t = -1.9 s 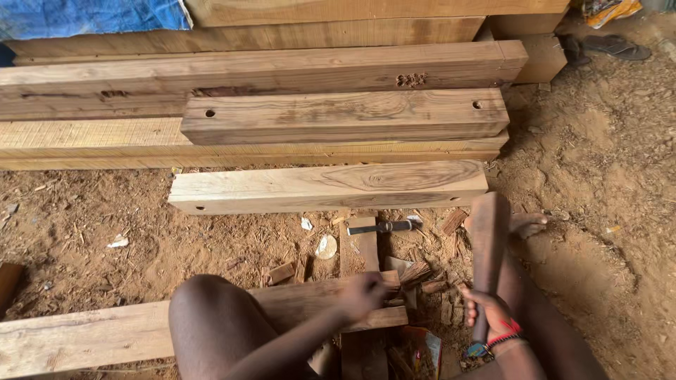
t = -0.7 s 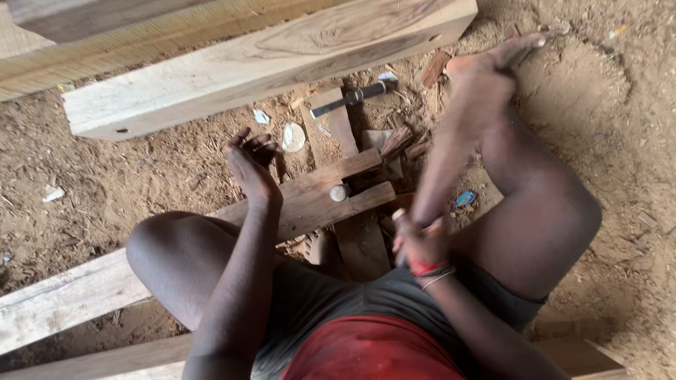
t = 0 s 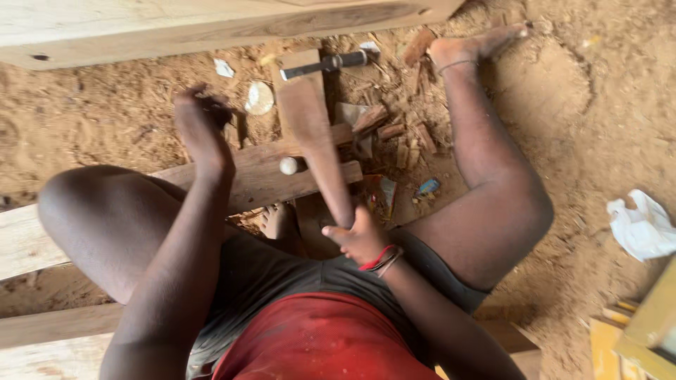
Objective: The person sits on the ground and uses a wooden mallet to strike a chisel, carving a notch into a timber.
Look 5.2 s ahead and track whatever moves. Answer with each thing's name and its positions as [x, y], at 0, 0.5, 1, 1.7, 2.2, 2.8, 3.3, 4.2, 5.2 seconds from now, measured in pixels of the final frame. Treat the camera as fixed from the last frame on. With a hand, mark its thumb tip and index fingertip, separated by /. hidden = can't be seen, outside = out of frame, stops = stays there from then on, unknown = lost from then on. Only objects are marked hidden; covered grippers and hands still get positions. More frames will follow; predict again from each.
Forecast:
wooden club mallet: [319, 153] [418, 130] [399, 137] [522, 143] [332, 183] [465, 86] [503, 136] [310, 165] [452, 135]
chisel with round wooden handle: [290, 166] [373, 125] [305, 110] [309, 165] [314, 144] [321, 119] [292, 139] hidden [304, 176]
left hand: [197, 98]/[215, 86] [384, 131]/[376, 112] [341, 123]/[331, 115] [334, 166]/[323, 166] [324, 167]/[321, 162] [343, 120]/[336, 116] [324, 133]/[307, 137] [299, 165]/[305, 160] [342, 152]/[339, 158]
right hand: [327, 232]/[343, 222] [384, 178]/[387, 183] [382, 172]/[385, 183] [454, 180]/[451, 156] [399, 195]/[400, 177] [407, 176]/[417, 183] [456, 171]/[463, 173] [387, 195]/[401, 188] [423, 172]/[436, 162]

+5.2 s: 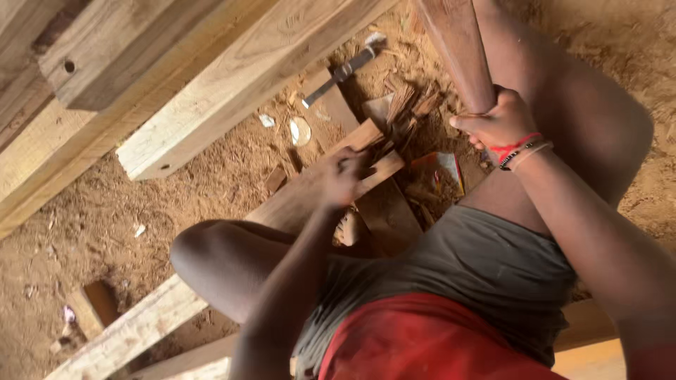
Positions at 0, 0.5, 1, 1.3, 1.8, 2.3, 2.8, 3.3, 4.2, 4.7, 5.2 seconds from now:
wooden club mallet: [462, 58] [462, 16] [463, 55] [470, 29] [474, 12] [542, 85] [350, 140] [575, 38] [587, 90] [371, 59] [350, 109]
chisel with round wooden handle: [346, 166] [352, 156] [354, 153] [355, 195] [300, 135] [323, 133] [331, 137] [339, 141] [350, 138] [349, 132] [342, 138]
left hand: [373, 130]/[371, 137] [365, 150]/[359, 150] [373, 137]/[367, 145] [389, 188]/[373, 181] [324, 132]/[315, 141] [349, 130]/[340, 135] [354, 141]/[350, 140] [354, 140]/[348, 142] [361, 138]/[364, 133] [365, 134]/[364, 127] [362, 140]/[358, 127]
right hand: [449, 109]/[462, 92] [451, 98]/[453, 101] [447, 123]/[461, 125] [455, 108]/[464, 110] [454, 96]/[473, 88] [461, 136]/[474, 131] [427, 137]/[431, 128] [444, 96]/[466, 89] [515, 83]/[563, 47] [420, 125]/[440, 113] [425, 126]/[432, 109]

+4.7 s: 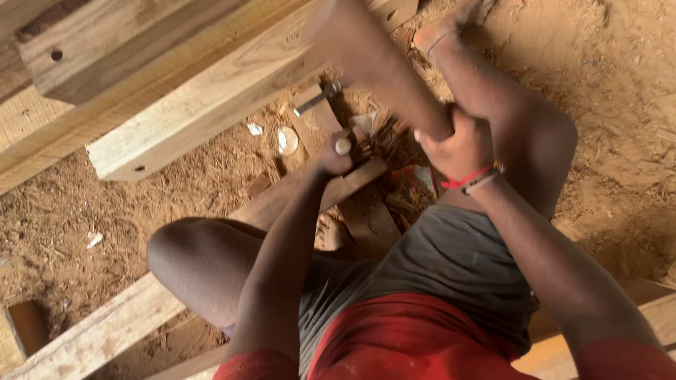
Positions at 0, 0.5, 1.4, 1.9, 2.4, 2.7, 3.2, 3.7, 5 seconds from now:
wooden club mallet: [380, 69] [351, 118] [466, 63] [352, 109] [398, 105] [401, 94] [400, 117] [295, 87] [449, 125]
chisel with round wooden handle: [343, 147] [335, 153] [343, 109] [322, 156] [287, 139] [273, 161] [304, 184] [307, 177] [343, 155]
left hand: [358, 150]/[357, 144] [353, 156]/[351, 145] [367, 119]/[357, 125] [343, 156]/[336, 159] [315, 151]/[307, 140] [301, 156]/[296, 160] [329, 179]/[323, 177] [324, 178]/[315, 173] [359, 150]/[354, 150]
right hand: [417, 129]/[436, 120] [417, 139]/[424, 123] [441, 122]/[455, 117] [400, 141]/[408, 134] [404, 158]/[430, 147] [403, 157]/[424, 139] [365, 158]/[394, 138] [364, 152]/[381, 144] [420, 126]/[427, 131]

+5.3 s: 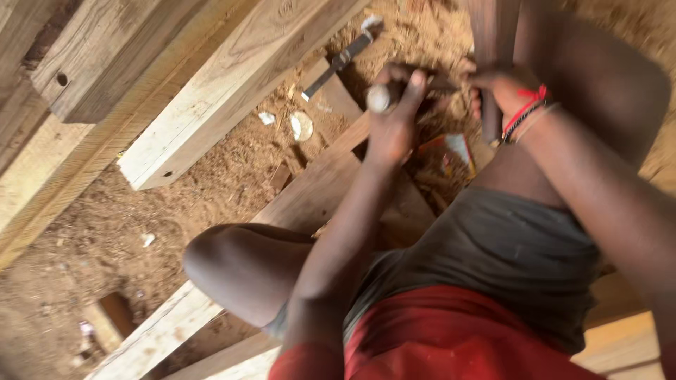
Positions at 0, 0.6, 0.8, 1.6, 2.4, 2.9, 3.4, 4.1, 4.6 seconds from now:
wooden club mallet: [493, 42] [448, 50] [451, 63] [457, 52] [563, 90] [373, 107] [365, 83] [649, 50] outside
chisel with round wooden handle: [382, 98] [334, 130] [337, 116] [331, 112] [342, 117] [345, 127] [343, 124] [344, 126] [339, 142]
left hand: [415, 82]/[410, 90] [370, 125]/[355, 130] [368, 114]/[354, 117] [356, 106]/[350, 118] [356, 119]/[356, 116] [359, 125]/[356, 117] [363, 126]/[357, 128] [368, 124]/[368, 119] [359, 133]/[351, 135]
right hand: [466, 77]/[468, 81] [446, 97]/[454, 103] [451, 108]/[457, 101] [460, 92]/[467, 95] [539, 70]/[555, 53] [420, 145]/[442, 121] [437, 124]/[445, 99] [563, 64]/[550, 43] [493, 65]/[503, 36]

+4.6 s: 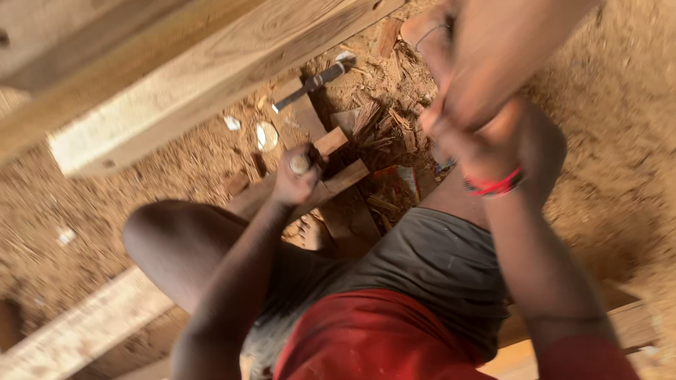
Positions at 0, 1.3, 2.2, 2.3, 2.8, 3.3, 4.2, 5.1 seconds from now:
wooden club mallet: [507, 53] [321, 135] [458, 91] [287, 118] [525, 66] [350, 78] [470, 70] [285, 161]
chisel with round wooden handle: [301, 165] [284, 167] [289, 173] [291, 175] [299, 169] [274, 154] [288, 174] hidden
left hand: [320, 159]/[313, 160] [307, 162]/[304, 166] [311, 171]/[307, 175] [310, 164]/[307, 170] [318, 165]/[309, 173] [299, 158]/[296, 164] [308, 169]/[301, 173] [295, 171]/[294, 173]
right hand: [427, 113]/[436, 95] [388, 145]/[403, 140] [396, 122]/[424, 97] [366, 144]/[385, 139] [445, 90]/[462, 75] [398, 132]/[418, 125] [385, 119]/[400, 108] [367, 165]/[367, 149]

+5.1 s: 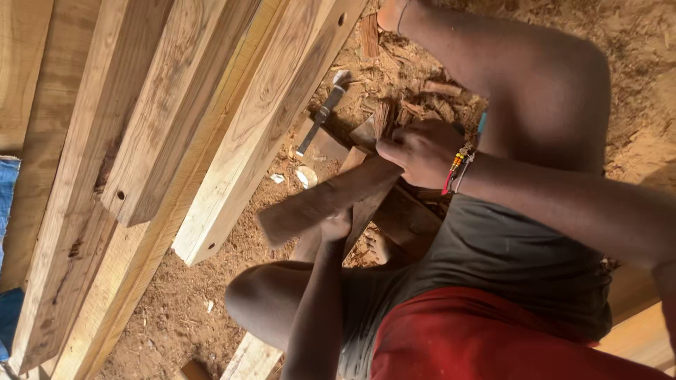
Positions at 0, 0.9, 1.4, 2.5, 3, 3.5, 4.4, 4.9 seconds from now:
wooden club mallet: [330, 197] [321, 62] [338, 128] [427, 76] [303, 227] [329, 207] [217, 150] [265, 130]
right hand: [400, 163]/[392, 150] [326, 157]/[346, 145] [417, 137]/[415, 121] [429, 123]/[434, 89] [381, 172]/[383, 151] [387, 167]/[389, 148] [362, 170]/[374, 145] [380, 145]/[394, 131]

